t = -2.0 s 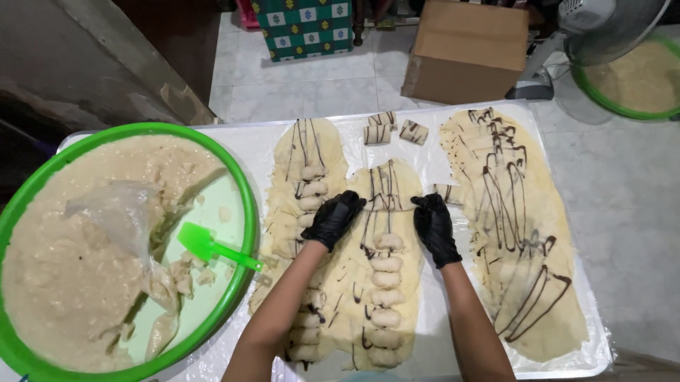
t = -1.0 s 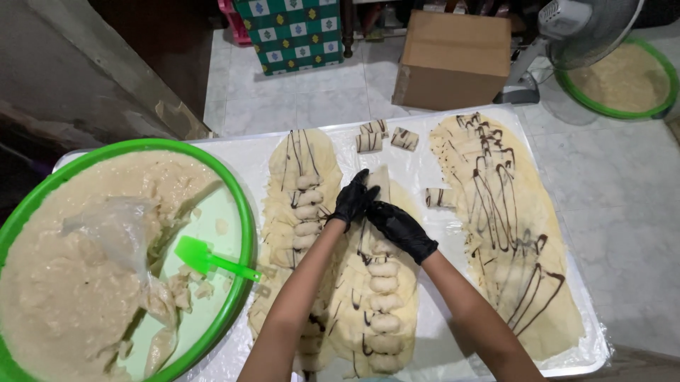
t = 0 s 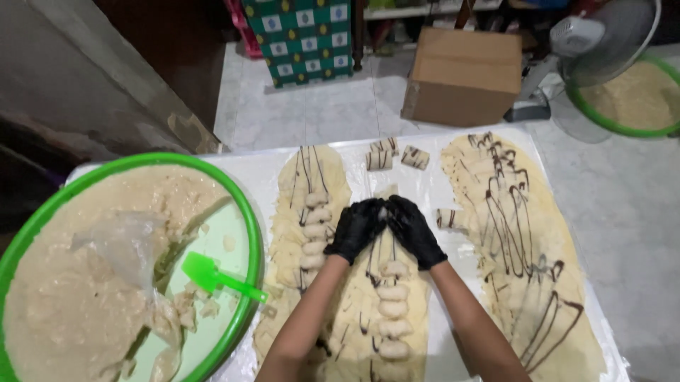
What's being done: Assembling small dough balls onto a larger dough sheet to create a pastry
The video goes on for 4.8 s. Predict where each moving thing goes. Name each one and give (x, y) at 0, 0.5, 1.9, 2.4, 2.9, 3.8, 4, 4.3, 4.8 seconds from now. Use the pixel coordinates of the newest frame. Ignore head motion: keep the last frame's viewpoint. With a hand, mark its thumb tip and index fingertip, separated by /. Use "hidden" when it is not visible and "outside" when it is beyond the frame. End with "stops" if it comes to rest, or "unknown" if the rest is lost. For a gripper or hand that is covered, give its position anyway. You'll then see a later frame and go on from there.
chocolate-striped pastry roll: (384, 210) (377, 184) (382, 167) stops
pale dough piece: (394, 270) (394, 270) (392, 241) (384, 242) (390, 240) (387, 242) (392, 235) (384, 237) (385, 236)
left hand: (383, 218)/(382, 198) (372, 181)/(366, 167) (387, 252)/(389, 230) (378, 246)/(376, 228) (389, 254)/(379, 226) (402, 237)/(406, 229) (395, 232)/(394, 221) (393, 224)/(384, 200) (390, 226)/(375, 204)
right hand: (389, 215)/(386, 200) (385, 180)/(385, 169) (399, 242)/(399, 228) (378, 267)/(384, 238) (395, 258)/(398, 233) (419, 240)/(422, 233) (404, 240)/(400, 228) (394, 253)/(389, 241) (392, 254)/(389, 238)

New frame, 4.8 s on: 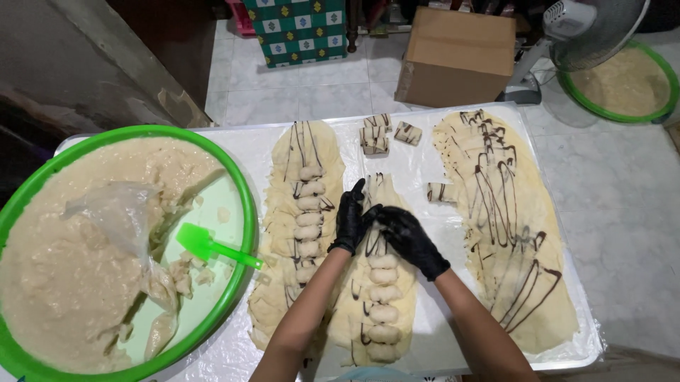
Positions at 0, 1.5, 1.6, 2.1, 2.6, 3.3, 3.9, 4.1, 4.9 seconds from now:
pale dough piece: (375, 215) (378, 178) (378, 168) (374, 161) stops
pale dough piece: (382, 261) (382, 261) (382, 261) (382, 261) (380, 258) (382, 256) (378, 250) (372, 253) (382, 240)
left hand: (380, 205)/(365, 184) (378, 178)/(374, 156) (376, 176)/(373, 153) (359, 168)/(355, 157) (379, 262)/(383, 240) (375, 256)/(376, 241) (378, 247)/(375, 227) (369, 239)/(368, 225) (371, 252)/(365, 226)
right hand: (382, 234)/(379, 217) (377, 185)/(376, 165) (379, 177)/(378, 157) (394, 193)/(397, 183) (382, 263)/(385, 235) (387, 259)/(388, 241) (404, 244)/(402, 235) (376, 261)/(375, 239) (401, 247)/(402, 226)

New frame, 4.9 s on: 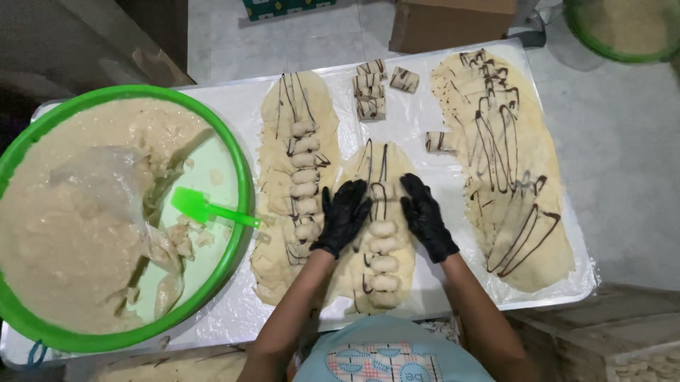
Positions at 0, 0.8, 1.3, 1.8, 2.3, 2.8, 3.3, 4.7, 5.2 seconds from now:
pale dough piece: (382, 192) (376, 201) (374, 192) (376, 191) (379, 169) (381, 157) (381, 149) (381, 135) (381, 135)
pale dough piece: (382, 228) (382, 228) (382, 228) (382, 228) (382, 228) (382, 228) (382, 228) (378, 223) (367, 223)
left hand: (372, 207)/(365, 181) (389, 199)/(395, 187) (381, 169)/(370, 149) (377, 191)/(371, 165) (375, 180)/(369, 155) (376, 157)/(369, 139) (376, 153)/(373, 132) (384, 234)/(377, 201) (365, 222)/(361, 200)
right hand: (402, 200)/(403, 179) (411, 191)/(408, 181) (377, 202)/(374, 184) (378, 201)/(377, 182) (382, 174)/(390, 160) (385, 154)/(392, 142) (386, 154)/(385, 136) (383, 218)/(381, 198) (370, 232)/(371, 204)

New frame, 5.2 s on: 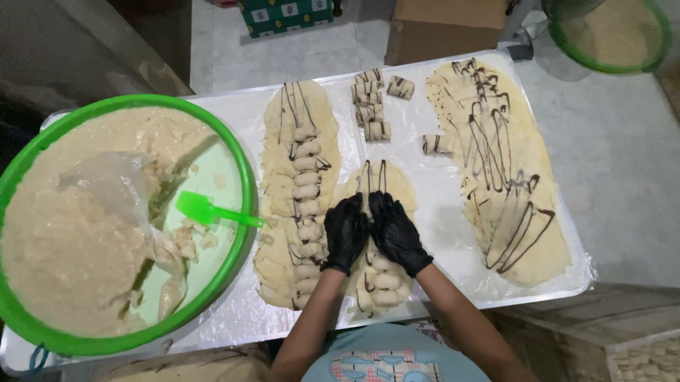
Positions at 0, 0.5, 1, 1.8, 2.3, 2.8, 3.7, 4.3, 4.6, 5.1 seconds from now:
pale dough piece: (368, 215) (383, 207) (382, 207) (387, 208) (376, 207) (376, 207) (381, 197) (375, 181) (373, 176) (368, 165)
left hand: (366, 214)/(362, 193) (384, 221)/(368, 195) (357, 221)/(359, 203) (400, 210)/(401, 197) (379, 181)/(370, 170) (372, 193)/(366, 175) (378, 205)/(373, 190) (367, 180)/(359, 173) (373, 186)/(368, 167) (370, 175)/(362, 154)
right hand: (371, 225)/(371, 196) (387, 224)/(392, 196) (415, 211)/(412, 192) (410, 205)/(407, 199) (390, 207)/(382, 198) (393, 214)/(381, 205) (380, 203)/(372, 188) (378, 194)/(380, 170) (374, 178)/(370, 162) (374, 169)/(372, 157)

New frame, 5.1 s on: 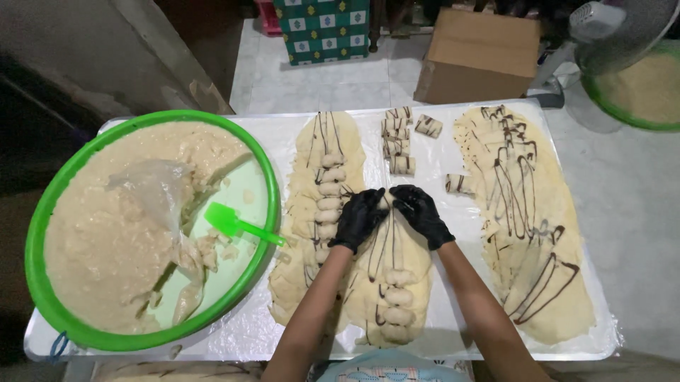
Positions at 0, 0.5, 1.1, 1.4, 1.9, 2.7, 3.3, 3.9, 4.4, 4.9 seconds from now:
pale dough piece: (388, 198) (398, 171) (404, 175) stops
pale dough piece: (399, 278) (399, 278) (399, 278) (399, 266) (386, 258) (401, 251) (399, 250) (398, 250) (393, 249) (391, 254)
left hand: (389, 208)/(383, 187) (392, 171)/(388, 162) (386, 282)/(395, 256) (394, 275)/(398, 253) (383, 257)/(381, 233) (401, 270)/(385, 240) (369, 257)/(367, 246) (410, 251)/(415, 244) (402, 223)/(389, 208) (396, 228)/(388, 220)
right hand: (393, 202)/(392, 191) (410, 166)/(413, 157) (414, 280)/(415, 252) (401, 269)/(399, 242) (384, 283)/(391, 251) (401, 271)/(411, 238) (429, 256)/(428, 243) (425, 248)/(432, 240) (397, 262)/(391, 248) (396, 262)/(396, 238)

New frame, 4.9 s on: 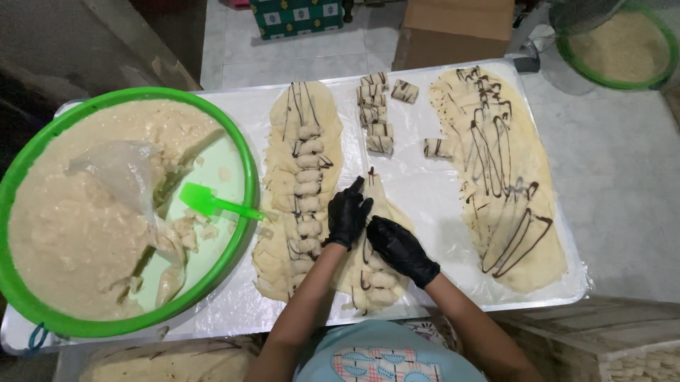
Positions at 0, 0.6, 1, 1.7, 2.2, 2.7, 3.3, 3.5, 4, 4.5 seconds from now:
pale dough piece: (370, 223) (379, 215) (376, 219) (373, 202) (367, 177) (367, 170) (383, 155) stops
pale dough piece: (379, 262) (379, 262) (379, 262) (379, 262) (379, 262) (379, 262) (379, 262) (379, 262) (381, 249) (382, 245)
left hand: (374, 197)/(366, 190) (373, 209)/(373, 198) (376, 233)/(369, 205) (371, 202)/(368, 189) (362, 177)/(349, 166) (363, 180)/(357, 155) (376, 194)/(367, 173) (380, 256)/(387, 231) (380, 256)/(387, 234) (380, 250)/(382, 226)
right hand: (375, 231)/(375, 207) (392, 202)/(385, 188) (379, 227)/(375, 207) (377, 202)/(374, 186) (369, 175)/(373, 156) (372, 174)/(367, 160) (394, 198)/(401, 187) (396, 255)/(400, 228) (391, 252)/(398, 212) (391, 234)/(394, 216)

